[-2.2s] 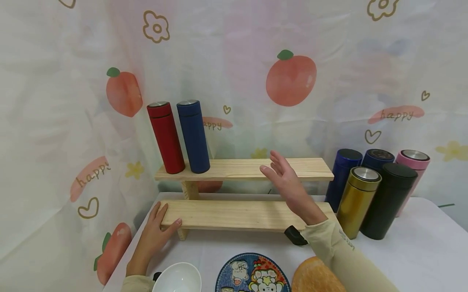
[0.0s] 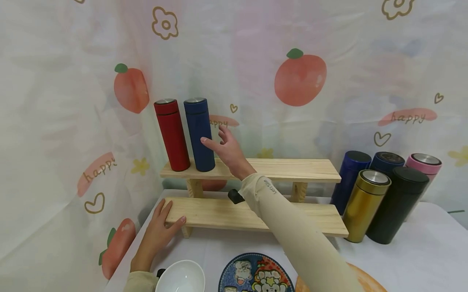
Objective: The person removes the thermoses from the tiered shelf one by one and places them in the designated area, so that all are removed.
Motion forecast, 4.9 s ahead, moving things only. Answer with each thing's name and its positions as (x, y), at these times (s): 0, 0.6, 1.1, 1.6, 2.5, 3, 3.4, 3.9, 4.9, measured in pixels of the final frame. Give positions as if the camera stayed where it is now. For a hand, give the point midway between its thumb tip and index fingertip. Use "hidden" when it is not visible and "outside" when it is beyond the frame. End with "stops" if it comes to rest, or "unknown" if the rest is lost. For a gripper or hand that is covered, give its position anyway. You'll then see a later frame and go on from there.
matte blue thermos with silver top: (200, 135) (199, 134) (200, 135) (203, 137) (225, 144) (249, 155) (265, 164) (296, 169) (351, 184)
right hand: (220, 132) (210, 135) (210, 138) (212, 141) (234, 149) (257, 161) (273, 170) (303, 175) (356, 191)

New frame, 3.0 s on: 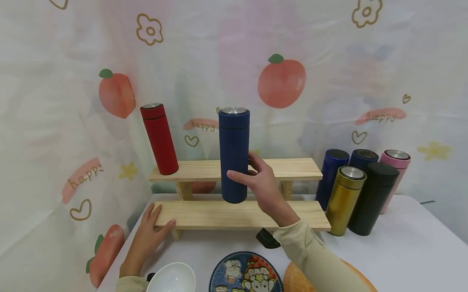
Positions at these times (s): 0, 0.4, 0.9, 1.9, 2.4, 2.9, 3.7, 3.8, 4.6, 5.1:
matte blue thermos with silver top: (234, 155) (249, 163) (278, 167) (329, 179) (357, 185) (382, 190) (413, 196) (415, 197) (426, 204) (424, 206)
right hand: (243, 161) (258, 169) (285, 172) (334, 185) (361, 190) (386, 194) (415, 197) (417, 198) (433, 202) (432, 204)

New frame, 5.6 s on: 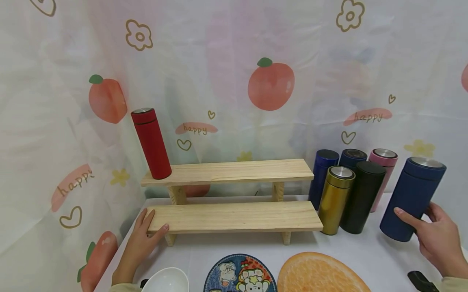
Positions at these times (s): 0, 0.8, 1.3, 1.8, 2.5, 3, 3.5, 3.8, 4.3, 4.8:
matte blue thermos with silver top: (411, 200) (397, 199) (391, 194) (391, 194) (387, 195) stops
right hand: (419, 202) (404, 200) (398, 197) (398, 198) (423, 188) (426, 170) (387, 162) (365, 161) (328, 161) (299, 166)

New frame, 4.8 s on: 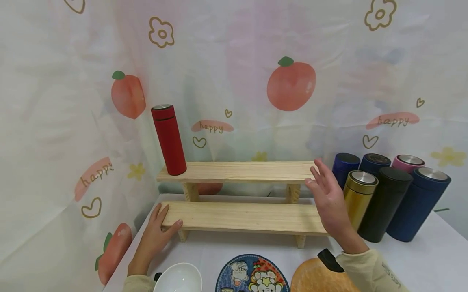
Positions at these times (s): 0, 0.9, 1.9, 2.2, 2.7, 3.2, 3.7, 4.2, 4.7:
right hand: (319, 169) (289, 167) (259, 166) (250, 163) (238, 160) (221, 157) (209, 149) (199, 146) (187, 152)

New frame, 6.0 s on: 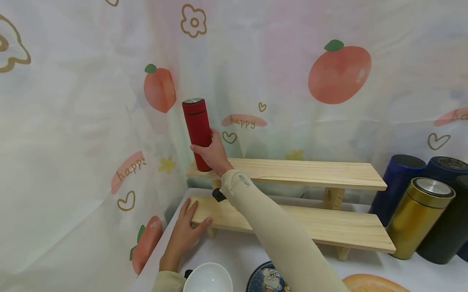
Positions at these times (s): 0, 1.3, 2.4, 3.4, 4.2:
red thermos: (200, 135) (202, 141) (243, 172) (292, 191) (329, 205)
right hand: (208, 137) (210, 146) (249, 177) (297, 193) (334, 207)

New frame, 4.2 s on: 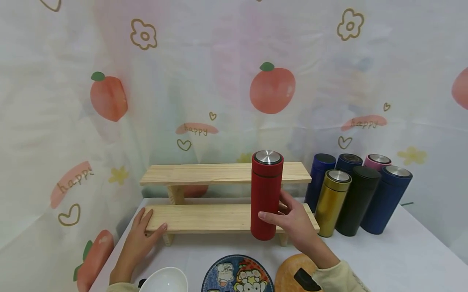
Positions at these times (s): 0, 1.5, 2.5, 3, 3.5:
red thermos: (265, 195) (326, 207) (346, 216) (348, 223) hidden
right hand: (271, 198) (331, 208) (348, 214) (352, 219) unknown

